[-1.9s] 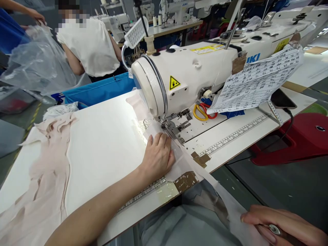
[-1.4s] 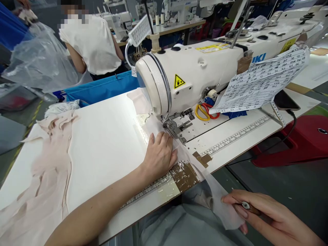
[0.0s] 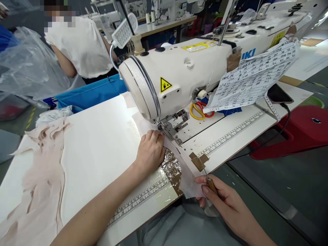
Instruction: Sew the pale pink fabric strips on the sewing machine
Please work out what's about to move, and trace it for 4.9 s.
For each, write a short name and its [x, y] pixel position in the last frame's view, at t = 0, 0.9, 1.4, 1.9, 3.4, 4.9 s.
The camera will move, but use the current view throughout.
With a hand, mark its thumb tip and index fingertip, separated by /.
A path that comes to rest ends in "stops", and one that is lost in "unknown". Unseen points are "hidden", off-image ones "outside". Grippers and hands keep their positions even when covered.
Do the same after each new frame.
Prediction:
pale pink fabric strip: [184, 164] [180, 159] [182, 158] [189, 163] [165, 147] [187, 164]
wooden-handled awl: [210, 182] [213, 183] [223, 190] hidden [176, 141] [231, 202]
left hand: [161, 143]/[164, 136] [167, 149]/[167, 138] [167, 148]/[166, 137] [159, 140]/[162, 136] [160, 134]/[157, 137] [160, 141]/[165, 138]
right hand: [203, 183]/[196, 182] [207, 187]/[200, 188] [217, 194]/[209, 188] unknown

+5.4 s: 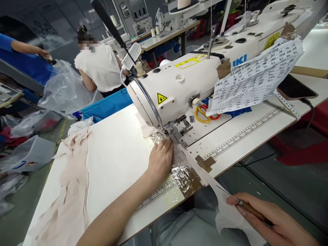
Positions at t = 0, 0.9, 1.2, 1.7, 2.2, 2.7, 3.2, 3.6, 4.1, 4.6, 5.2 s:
pale pink fabric strip: [192, 166] [197, 176] [193, 173] [189, 174] [186, 174] [184, 173] [181, 171] [177, 168] [165, 165] [170, 159] [168, 158]
wooden-handled awl: [242, 204] [221, 183] [209, 169] [202, 164] [196, 159] [198, 156] [188, 153] [183, 155] [173, 179] [178, 146] [176, 144]
left hand: [166, 153]/[173, 143] [163, 149]/[173, 140] [162, 146]/[172, 141] [163, 145]/[172, 140] [164, 146]/[171, 141] [166, 149]/[174, 144] [165, 148]/[171, 140] [166, 146]/[170, 139] [166, 138]/[166, 142] [163, 136]/[165, 139] [164, 136]/[163, 140]
right hand: [239, 208]/[228, 202] [212, 184]/[206, 186] [204, 171]/[198, 171] [199, 166]/[193, 167] [193, 162]/[188, 163] [190, 161]/[186, 161] [187, 158]/[182, 157] [183, 157]/[177, 156] [177, 178]/[166, 173] [183, 151]/[180, 148] [180, 148]/[176, 145]

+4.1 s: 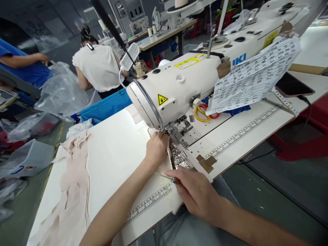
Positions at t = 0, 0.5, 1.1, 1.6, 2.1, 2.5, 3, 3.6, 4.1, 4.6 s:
pale pink fabric strip: [167, 165] [171, 159] [169, 158] [170, 160] [168, 159] [170, 160] [185, 170] [188, 170] [188, 171] [186, 167]
wooden-handled awl: [175, 180] [179, 146] [176, 144] [175, 144] [176, 144] [178, 146] [211, 177] [209, 175] [201, 167] [194, 165]
left hand: [166, 138]/[167, 142] [164, 136]/[166, 139] [164, 136]/[164, 140] [165, 138]/[164, 137] [163, 137]/[163, 138] [159, 143]/[168, 140] [167, 148]/[173, 142] [169, 150]/[173, 140] [171, 152]/[173, 140] [174, 155]/[174, 142]
right hand: [179, 179]/[168, 174] [184, 151]/[181, 148] [181, 148]/[177, 145] [181, 148]/[177, 146] [180, 148]/[178, 148] [187, 153]/[182, 151] [216, 182]/[206, 177] [215, 178]/[203, 173] [209, 170]/[199, 164] [202, 168]/[193, 166]

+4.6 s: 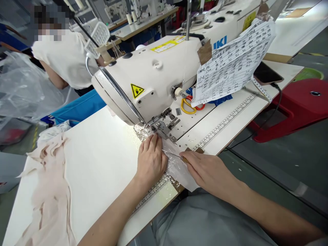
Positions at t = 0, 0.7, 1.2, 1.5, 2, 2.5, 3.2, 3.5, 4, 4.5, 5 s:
pale pink fabric strip: [175, 162] [170, 158] [169, 154] [170, 151] [167, 146] [167, 146] [146, 135] [132, 129] [133, 126] [132, 124] [129, 123]
wooden-handled awl: [182, 159] [175, 154] [179, 157] [187, 152] [194, 147] [194, 147] [191, 146] [182, 155] [167, 144] [165, 145] [172, 148]
left hand: [162, 151]/[162, 137] [160, 148]/[160, 135] [163, 150]/[163, 139] [163, 151]/[163, 138] [165, 151]/[163, 139] [166, 151]/[164, 140] [166, 150]/[162, 138] [162, 146]/[160, 137] [158, 146]/[159, 136] [155, 144]/[156, 135] [134, 163]/[137, 154]
right hand: [191, 161]/[181, 160] [183, 157]/[175, 155] [185, 161]/[177, 158] [190, 155]/[183, 152] [194, 150]/[189, 149] [194, 150]/[189, 149] [193, 151]/[188, 144] [179, 156]/[173, 154] [168, 151]/[164, 149] [168, 152]/[165, 150] [175, 155]/[169, 144]

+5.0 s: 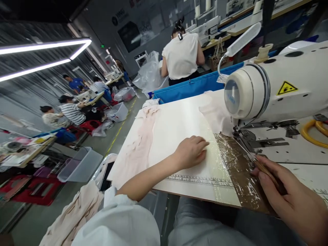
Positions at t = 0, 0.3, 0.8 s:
left hand: [204, 150]/[208, 145] [142, 157]/[144, 156] [140, 158]/[142, 161]

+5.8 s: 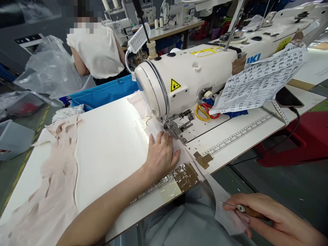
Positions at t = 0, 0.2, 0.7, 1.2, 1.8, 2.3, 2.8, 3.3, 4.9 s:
pale pink fabric strip: [190, 159] [189, 157] [187, 154] [186, 159] [188, 163] [186, 162] [187, 159] [194, 168] [172, 155]
wooden-handled awl: [241, 208] [234, 202] [219, 187] [214, 184] [210, 181] [217, 185] [220, 189] [239, 205] [176, 140]
left hand: [179, 148]/[172, 138] [176, 148]/[172, 138] [173, 145]/[172, 137] [167, 141]/[168, 136] [165, 139]/[167, 133] [170, 146]/[171, 136] [172, 148]/[173, 138] [167, 141]/[169, 134] [164, 132]/[164, 132]
right hand: [239, 210]/[223, 204] [232, 207]/[217, 203] [216, 191]/[203, 190] unknown

